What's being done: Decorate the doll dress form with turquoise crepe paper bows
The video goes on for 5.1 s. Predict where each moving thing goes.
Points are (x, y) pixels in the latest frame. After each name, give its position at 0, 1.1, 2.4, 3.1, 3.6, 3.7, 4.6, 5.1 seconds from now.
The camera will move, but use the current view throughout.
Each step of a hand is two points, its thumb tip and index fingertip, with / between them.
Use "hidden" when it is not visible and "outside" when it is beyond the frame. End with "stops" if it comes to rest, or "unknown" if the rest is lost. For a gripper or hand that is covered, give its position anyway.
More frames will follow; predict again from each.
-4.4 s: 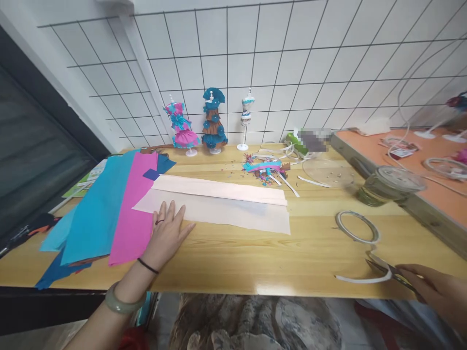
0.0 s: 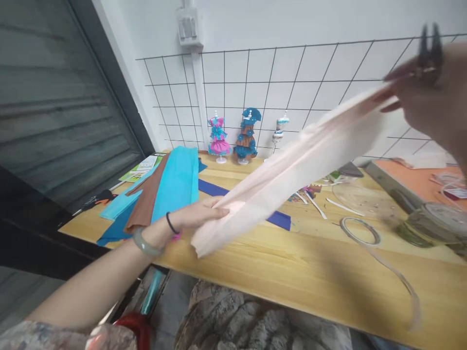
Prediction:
pale pink crepe paper sheet: (292, 165) (223, 215) (231, 225) stops
small thread snips: (429, 56) (285, 235) (302, 243) (297, 251) (295, 256) (297, 256) (312, 279) (309, 272)
left hand: (230, 214)/(237, 210) (237, 238)/(245, 229) (284, 275)/(280, 248) (270, 248)/(267, 227) (241, 199)/(241, 191) (243, 199)/(242, 190) (269, 241)/(272, 240) (268, 239)/(279, 237)
right hand: (391, 77)/(373, 103) (267, 224)/(264, 232) (291, 245)/(287, 239) (290, 250)/(288, 244) (294, 258)/(288, 251) (294, 255)/(289, 251) (319, 280)/(313, 287) (316, 271)/(310, 280)

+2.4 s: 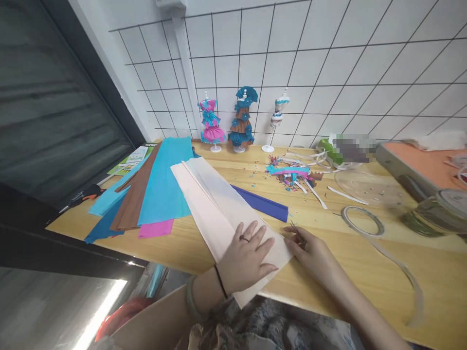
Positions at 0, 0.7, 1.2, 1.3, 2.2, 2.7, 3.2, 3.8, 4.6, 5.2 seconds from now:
small thread snips: (299, 236) (293, 244) (291, 249) (294, 250) (308, 274) (306, 267) (301, 256) (296, 250) stops
left hand: (279, 271)/(275, 242) (264, 243)/(262, 220) (235, 190)/(236, 182) (237, 190)/(237, 181) (264, 235)/(267, 233) (263, 232)/(274, 231) stops
right hand: (287, 239)/(283, 231) (286, 244)/(285, 237) (290, 252)/(284, 245) (290, 249)/(285, 244) (316, 276)/(309, 281) (313, 267)/(306, 274) (304, 255)/(300, 273) (298, 252)/(297, 268) (298, 251)/(297, 270) (296, 248)/(297, 266)

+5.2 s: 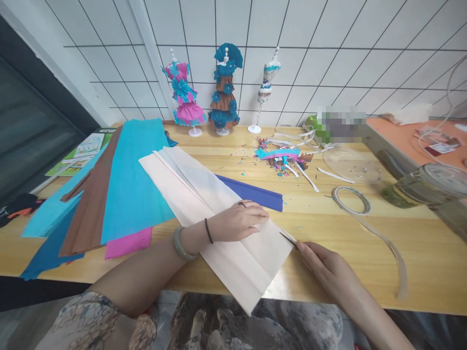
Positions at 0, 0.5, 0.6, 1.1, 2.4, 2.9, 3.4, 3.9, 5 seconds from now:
small thread snips: (293, 243) (289, 240) (288, 239) (282, 235) (278, 230) (273, 226) (269, 222) (270, 223) (265, 221)
left hand: (260, 231)/(271, 224) (260, 232)/(271, 224) (260, 232)/(271, 224) (260, 231)/(271, 225) (260, 231)/(272, 215) (253, 212)/(256, 204) (247, 204)/(256, 199) (244, 202)/(252, 196) (236, 201)/(235, 204)
right hand: (298, 244)/(297, 261) (291, 239)/(291, 257) (291, 240)/(291, 256) (287, 235)/(284, 250) (281, 229)/(277, 242) (277, 226)/(274, 239) (271, 222)/(267, 231) (273, 222)/(269, 232) (268, 223)/(264, 230)

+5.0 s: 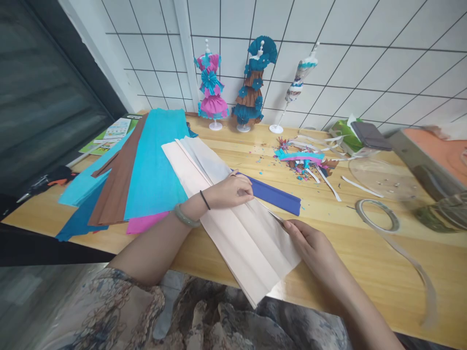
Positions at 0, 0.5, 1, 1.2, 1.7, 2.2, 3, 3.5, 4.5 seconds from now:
small thread snips: (282, 222) (274, 217) (277, 218) (276, 217) (273, 214) (270, 208) (265, 202) (263, 199) (257, 195)
left hand: (252, 197)/(251, 201) (252, 198)/(251, 201) (253, 198)/(251, 201) (254, 198)/(252, 201) (254, 198)/(255, 199) (250, 201)/(261, 177) (245, 192)/(255, 173) (241, 186)/(251, 168) (240, 185)/(251, 169)
right hand: (286, 223)/(278, 231) (279, 219)/(274, 229) (280, 218)/(276, 231) (279, 217)/(275, 229) (275, 214)/(273, 226) (271, 209)/(272, 222) (265, 202)/(268, 215) (263, 200)/(267, 214) (256, 194)/(259, 208)

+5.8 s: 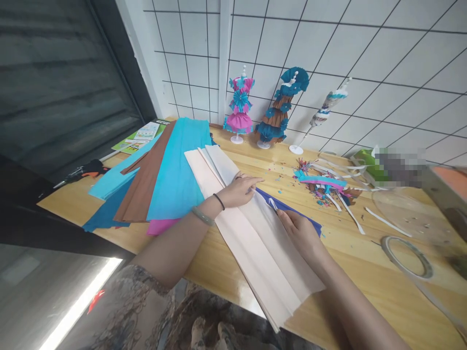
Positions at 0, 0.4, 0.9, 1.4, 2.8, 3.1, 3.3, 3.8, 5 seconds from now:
small thread snips: (277, 211) (277, 212) (271, 206) (272, 207) (299, 212) (339, 208) (298, 219) (273, 210) (273, 207)
thin pale pink paper strip: hidden hidden hidden hidden (283, 205) (319, 226) stops
right hand: (279, 212)/(280, 227) (281, 214)/(281, 229) (272, 209)/(272, 220) (273, 209)/(270, 217) (304, 212)/(307, 230) (341, 214)/(341, 217) (304, 220)/(298, 224) (275, 211)/(275, 225) (278, 209)/(275, 215)

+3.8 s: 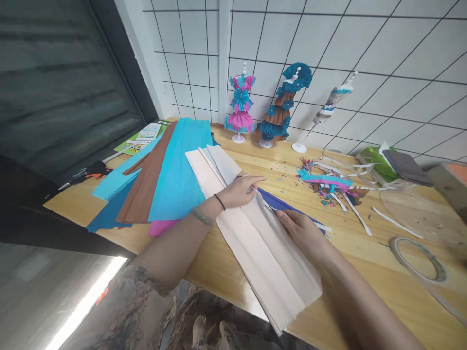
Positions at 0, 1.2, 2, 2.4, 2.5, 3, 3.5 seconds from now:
small thread snips: (274, 210) (275, 207) (289, 210) (276, 201) (275, 200) stops
right hand: (277, 212)/(277, 226) (280, 209)/(277, 215) (289, 205)/(299, 224) (277, 200)/(285, 216) (276, 199)/(284, 215) stops

